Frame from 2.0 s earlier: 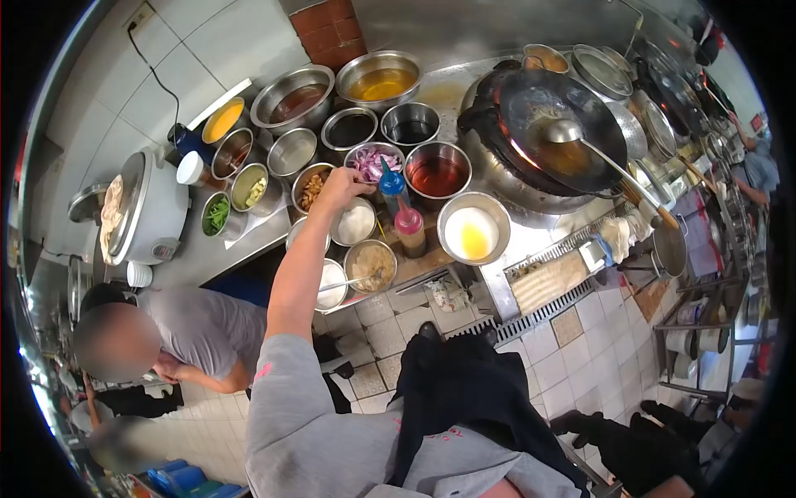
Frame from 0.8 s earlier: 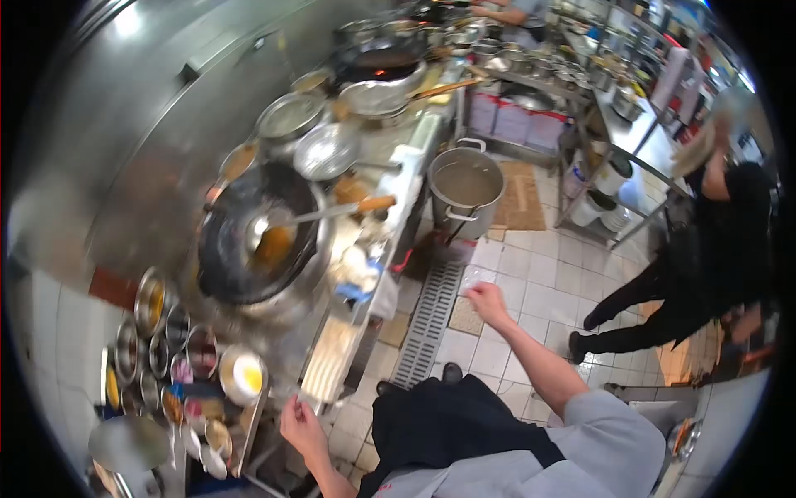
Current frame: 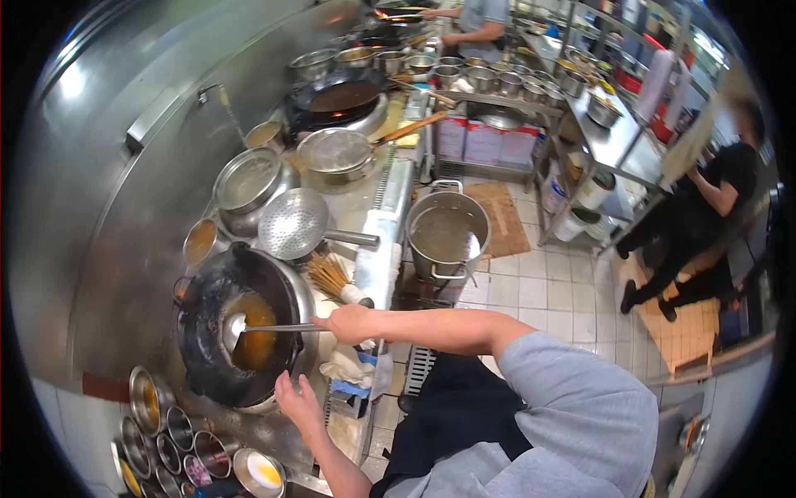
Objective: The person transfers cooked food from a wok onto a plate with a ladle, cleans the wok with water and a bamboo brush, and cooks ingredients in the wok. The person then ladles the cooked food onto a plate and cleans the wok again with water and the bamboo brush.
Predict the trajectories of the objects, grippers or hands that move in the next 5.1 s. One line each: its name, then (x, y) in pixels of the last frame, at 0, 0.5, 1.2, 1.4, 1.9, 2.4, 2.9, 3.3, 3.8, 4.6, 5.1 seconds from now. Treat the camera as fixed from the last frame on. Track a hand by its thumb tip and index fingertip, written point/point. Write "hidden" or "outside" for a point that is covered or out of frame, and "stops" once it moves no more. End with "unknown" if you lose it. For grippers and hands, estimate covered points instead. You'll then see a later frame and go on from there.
steel ladle with wooden handle: (289, 329) (258, 248) (253, 188) (268, 181) (290, 223) (278, 306) (273, 379) (281, 381) (276, 384) (278, 372) (277, 378)
bamboo wok brush: (338, 284) (338, 284) (338, 284) (338, 284) (338, 284) (338, 284) (339, 284) (298, 276) (232, 321) (242, 318) (231, 315)
left hand: (303, 378)/(286, 372) (291, 345)/(294, 351) (294, 336)/(297, 345) (293, 336)/(296, 346) (293, 338)/(296, 349) (317, 344)/(325, 334) (311, 388)/(303, 386) (312, 402)/(310, 392) (287, 406)/(290, 390) (282, 395)/(288, 372) (280, 400)/(284, 377)
right hand: (343, 333)/(318, 320) (280, 257)/(269, 238) (267, 192)/(265, 191) (273, 177)/(275, 178) (328, 201)/(310, 217) (313, 322)/(298, 314) (352, 302)/(347, 277) (334, 293)/(311, 275) (242, 301)/(239, 299) (244, 297)/(244, 294) (250, 310)/(250, 308)

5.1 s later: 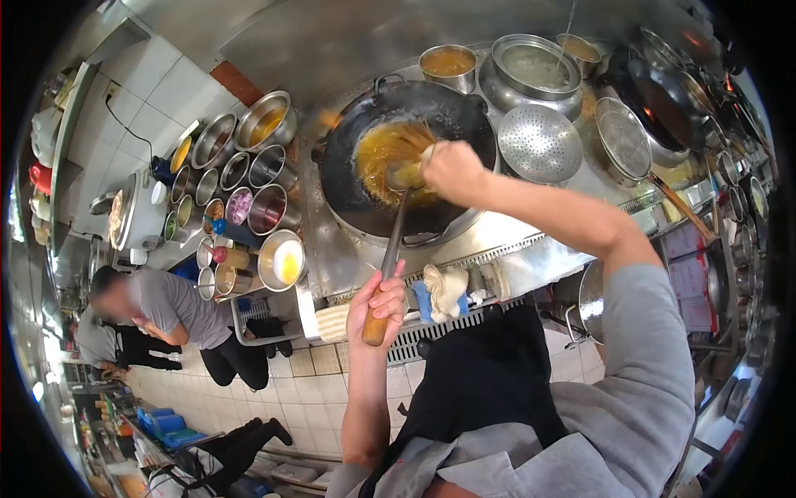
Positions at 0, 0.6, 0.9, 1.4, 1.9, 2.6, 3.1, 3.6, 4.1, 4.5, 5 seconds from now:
steel ladle with wooden handle: (393, 244) (397, 242) (371, 257) (373, 262) (370, 257) (477, 177) (552, 226) stops
bamboo wok brush: (417, 149) (405, 178) (437, 145) (460, 175) (479, 166) (579, 216) (607, 192) (374, 142) (382, 134) (398, 112) (392, 119)
crumpled white cloth: (445, 290) (445, 290) (445, 290) (445, 290) (445, 290) (445, 290) (445, 290) (445, 280) (441, 292) (389, 341) (372, 347)
left hand: (375, 272)/(401, 261) (382, 281)/(405, 272) (367, 340)/(364, 333) (369, 350)/(364, 349) (366, 344)/(362, 341) (466, 283)/(462, 269) (549, 296)/(539, 261) (458, 296)/(444, 269) (443, 295)/(432, 276) (380, 340)/(398, 326) (370, 345)/(374, 330)
right hand: (440, 173)/(442, 171) (444, 189)/(444, 187) (477, 188)/(472, 163) (496, 182)/(492, 176) (510, 187)/(510, 172) (590, 262)/(584, 248) (593, 253)/(609, 234) (391, 152)/(398, 151) (403, 152)/(408, 144) (415, 120)/(420, 117) (410, 125)/(418, 124)

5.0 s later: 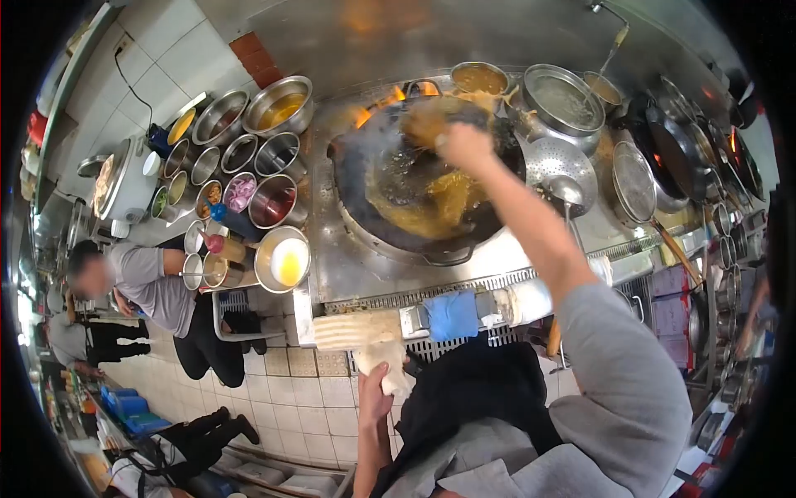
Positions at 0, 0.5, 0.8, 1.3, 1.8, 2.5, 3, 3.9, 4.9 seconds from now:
steel ladle with wooden handle: (572, 243) (572, 243) (572, 243) (572, 243) (572, 243) (572, 243) (572, 243) (600, 244) (600, 215)
bamboo wok brush: (429, 129) (433, 134) (479, 159) (513, 186) (522, 150) (500, 256) (484, 172) (537, 257) (537, 257)
large black wok: (429, 173) (429, 173) (429, 173) (429, 173) (429, 173) (430, 178) (448, 163) (431, 170) (431, 174)
crumpled white cloth: (382, 365) (387, 373) (380, 389) (389, 377) (426, 266) (384, 273) (403, 301) (408, 261) (427, 345)
left hand: (384, 364)/(386, 347) (383, 374)/(390, 356) (380, 393)/(382, 367) (384, 372)/(394, 359) (417, 247)/(436, 250) (399, 267)/(399, 263) (439, 312)/(403, 285) (421, 253)/(419, 250) (446, 342)/(434, 325)
right hand: (450, 140)/(456, 140) (453, 147)/(459, 147) (500, 173)/(505, 168) (546, 200)/(545, 186) (558, 180)/(560, 181) (549, 310)/(544, 289) (522, 232)/(519, 216) (574, 311)/(572, 309) (627, 272)/(609, 254)

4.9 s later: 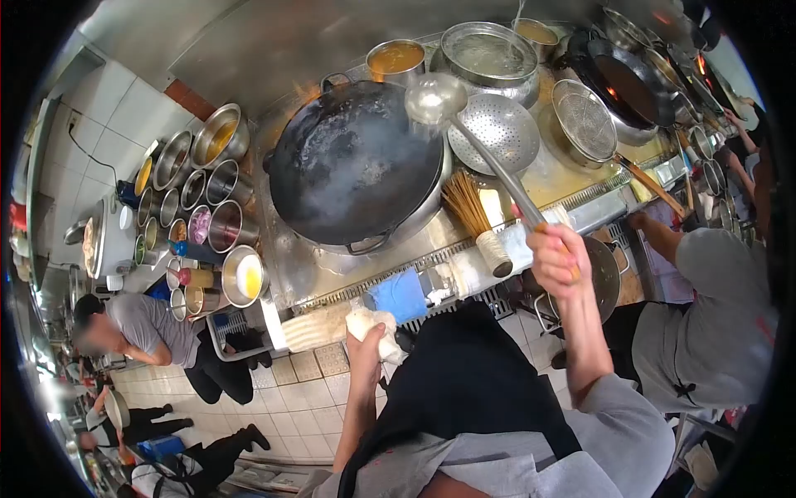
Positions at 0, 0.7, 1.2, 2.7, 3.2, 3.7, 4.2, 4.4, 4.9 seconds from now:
steel ladle with wooden handle: (495, 168) (510, 87) (495, 170) (502, 194) stops
bamboo wok brush: (478, 222) (478, 222) (478, 222) (322, 161) (337, 185) (357, 174) (369, 163) (332, 130) (330, 130)
crumpled white cloth: (374, 331) (366, 372) (373, 342) (333, 390) (323, 380) (304, 360) (310, 343) (328, 314) (352, 273)
left hand: (380, 326)/(369, 312) (370, 366)/(352, 357) (381, 335)/(364, 324) (335, 382)/(324, 380) (322, 371)/(318, 369) (303, 351)/(296, 346) (311, 339)/(306, 329) (330, 310)/(325, 299) (339, 261)/(348, 258)
right hand: (550, 225)/(521, 208) (520, 108)/(527, 113) (561, 247)/(531, 224) (336, 174)/(330, 158) (359, 209)/(344, 188) (377, 192)/(370, 171) (386, 174)/(380, 156) (340, 146)/(343, 139) (350, 143)/(351, 136)

